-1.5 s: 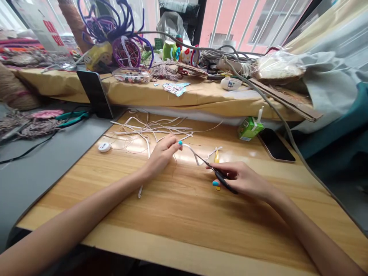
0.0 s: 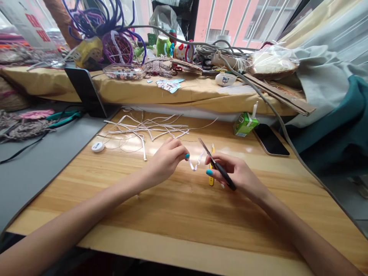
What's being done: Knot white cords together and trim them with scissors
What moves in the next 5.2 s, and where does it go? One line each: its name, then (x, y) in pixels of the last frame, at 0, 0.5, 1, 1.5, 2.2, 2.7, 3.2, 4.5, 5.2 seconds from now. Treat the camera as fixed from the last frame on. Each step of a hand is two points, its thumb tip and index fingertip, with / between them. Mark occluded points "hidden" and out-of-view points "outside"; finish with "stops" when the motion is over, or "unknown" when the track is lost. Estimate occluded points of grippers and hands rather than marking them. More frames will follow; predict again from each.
black-handled scissors: (217, 166) (209, 177) (206, 177) (205, 177) (230, 147) (233, 151) stops
short white cord pieces: (195, 166) (198, 156) (197, 155) (192, 152) (192, 152) (197, 165) (203, 177) (195, 186) (197, 186)
long white cord: (170, 141) (136, 193) (135, 193) (136, 191) (137, 190) (159, 153) stops
left hand: (185, 153)/(188, 161) (181, 150)/(181, 145) (182, 149)/(177, 144) (183, 149)/(175, 144) (181, 149)/(185, 146) (194, 166)/(196, 169) (197, 165)/(201, 166) (192, 162)/(197, 163) (193, 155)/(196, 165)
right hand: (205, 174)/(206, 166) (200, 186)/(203, 184) (198, 186)/(201, 185) (198, 184)/(196, 182) (228, 153)/(227, 143) (203, 170)/(194, 164) (203, 171)/(202, 186) (192, 178)/(183, 179) (192, 177)/(191, 181)

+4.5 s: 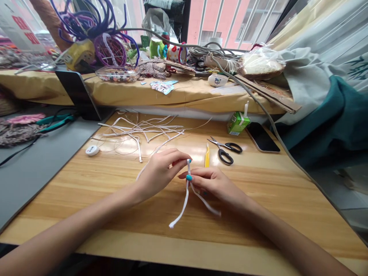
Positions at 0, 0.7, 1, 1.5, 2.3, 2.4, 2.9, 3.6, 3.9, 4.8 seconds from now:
short white cord pieces: (189, 185) (191, 184) (200, 167) (199, 172) (203, 176) (201, 182) (197, 193) (191, 194) (186, 189) (190, 190)
left hand: (186, 161)/(191, 162) (188, 155)/(191, 164) (196, 171)/(196, 177) (195, 182)/(193, 187) (198, 190)/(196, 194) (195, 178)/(193, 184) (192, 166)/(196, 168) (183, 159)/(184, 169) (183, 154)/(183, 162) (190, 159)/(187, 166)
right hand: (187, 177)/(178, 179) (187, 176)/(187, 180) (200, 158)/(197, 161) (195, 164)/(197, 169) (201, 157)/(198, 159) (197, 161)/(194, 164) (190, 172)/(192, 181) (182, 189)/(183, 197) (182, 183)/(182, 194) (184, 175)/(183, 186)

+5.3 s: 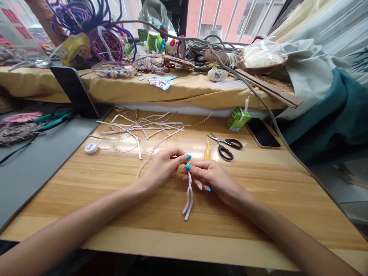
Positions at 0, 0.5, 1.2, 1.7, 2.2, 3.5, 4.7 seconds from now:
short white cord pieces: (190, 186) (195, 170) (199, 167) (193, 171) (192, 175) (195, 159) (203, 158)
left hand: (191, 156)/(188, 163) (195, 169)/(195, 172) (198, 183)/(192, 194) (192, 165)/(192, 170) (195, 168)/(193, 169) (188, 165)/(195, 166) (191, 171)/(190, 180)
right hand: (186, 167)/(180, 174) (199, 154)/(191, 154) (204, 151)/(198, 150) (199, 156)/(192, 159) (197, 158)/(189, 160) (200, 149)/(195, 156) (214, 142)/(208, 145)

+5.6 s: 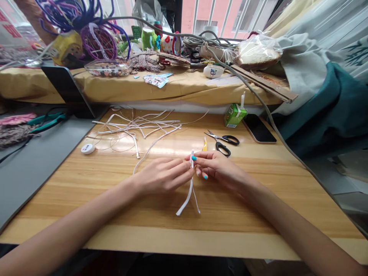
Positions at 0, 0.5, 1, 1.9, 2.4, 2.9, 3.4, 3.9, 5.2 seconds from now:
short white cord pieces: (191, 180) (189, 177) (190, 170) (190, 175) (191, 172) (190, 169) (188, 171) (190, 168) (189, 168)
left hand: (187, 175)/(192, 172) (180, 172)/(191, 171) (187, 161)/(190, 162) (186, 155)/(184, 157) (187, 157)/(186, 160) (187, 157)/(182, 163) (186, 156)/(182, 162) (186, 155)/(186, 157) (187, 156)/(185, 158)
right hand: (192, 159)/(186, 163) (193, 157)/(190, 162) (191, 157)/(185, 160) (185, 164)/(178, 169) (185, 166)/(184, 176) (186, 165)/(183, 167) (187, 162)/(184, 169) (189, 159)/(186, 164) (188, 157)/(184, 168)

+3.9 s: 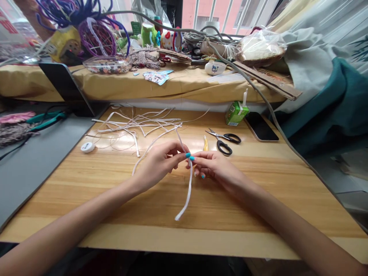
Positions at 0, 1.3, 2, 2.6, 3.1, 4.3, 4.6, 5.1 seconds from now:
left hand: (187, 154)/(187, 156) (188, 154)/(186, 156) (189, 155)/(187, 160) (189, 154)/(185, 160) (186, 154)/(181, 161) (188, 156)/(183, 160) stops
right hand: (190, 158)/(187, 162) (189, 156)/(185, 167) (187, 169)/(182, 173) (187, 166)/(183, 173) (189, 166)/(184, 169) (185, 165)/(181, 172) (184, 165)/(181, 172) (184, 168)/(186, 175)

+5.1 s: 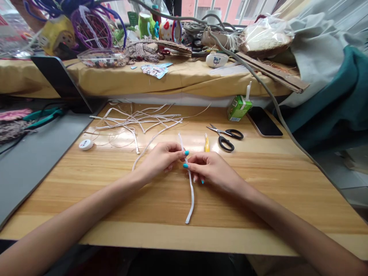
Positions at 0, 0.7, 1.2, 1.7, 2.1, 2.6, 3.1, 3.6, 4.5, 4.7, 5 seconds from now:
short white cord pieces: (189, 169) (190, 170) (192, 171) (193, 171) (192, 170) (194, 169) (194, 168) (193, 168) (189, 162) (187, 158) (185, 157)
left hand: (189, 152)/(185, 159) (188, 150)/(184, 158) (191, 157)/(189, 159) (188, 160)/(188, 162) (190, 156)/(191, 157) (190, 154)/(188, 153) (189, 151)/(186, 152) (187, 152)/(185, 160) (187, 151)/(180, 158) (186, 151)/(178, 160) (186, 152)/(179, 161)
right hand: (185, 165)/(187, 172) (184, 169)/(188, 174) (187, 167)/(186, 174) (188, 168)/(191, 178) (190, 168)/(191, 179) (189, 167)/(188, 174) (189, 165)/(192, 172) (189, 165)/(192, 175) (188, 164)/(187, 168) (187, 164)/(190, 167) (189, 166)/(189, 171)

